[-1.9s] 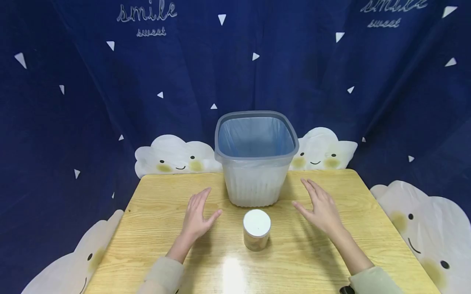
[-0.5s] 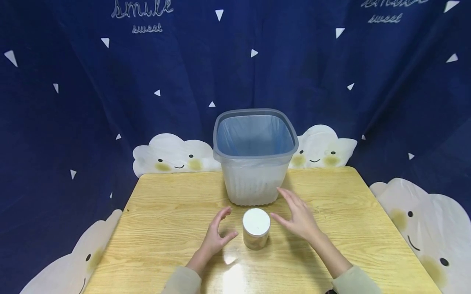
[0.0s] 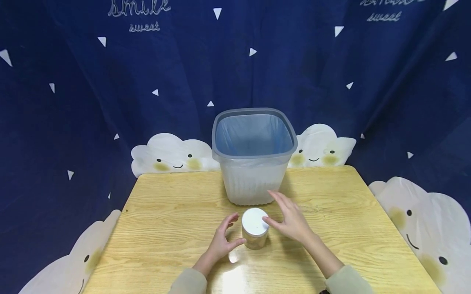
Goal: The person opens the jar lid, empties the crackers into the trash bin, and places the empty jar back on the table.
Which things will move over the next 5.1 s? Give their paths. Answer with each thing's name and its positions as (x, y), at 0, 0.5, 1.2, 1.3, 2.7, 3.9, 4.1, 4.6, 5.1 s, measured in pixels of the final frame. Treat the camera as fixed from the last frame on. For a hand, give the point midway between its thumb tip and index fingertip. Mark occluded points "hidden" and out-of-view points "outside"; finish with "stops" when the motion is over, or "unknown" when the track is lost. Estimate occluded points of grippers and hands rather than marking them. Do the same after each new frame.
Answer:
right hand: (268, 204) (262, 210) (258, 217) unknown

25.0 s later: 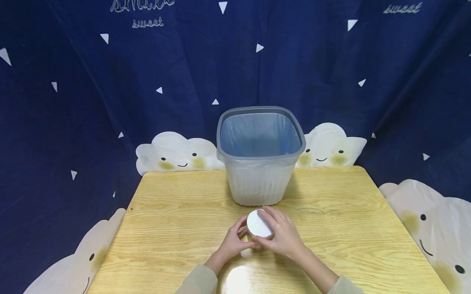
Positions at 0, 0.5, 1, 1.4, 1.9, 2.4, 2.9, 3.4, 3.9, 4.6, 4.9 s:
white round jar lid: (261, 223) (261, 223) (261, 223) (261, 223) (262, 220) (267, 215) (273, 213) (279, 211) (285, 211) (298, 209) (304, 209)
right hand: (258, 224) (258, 223) (258, 224) (258, 224) (260, 221) (265, 217) (271, 214) (277, 212) (283, 212) (296, 210) (302, 209)

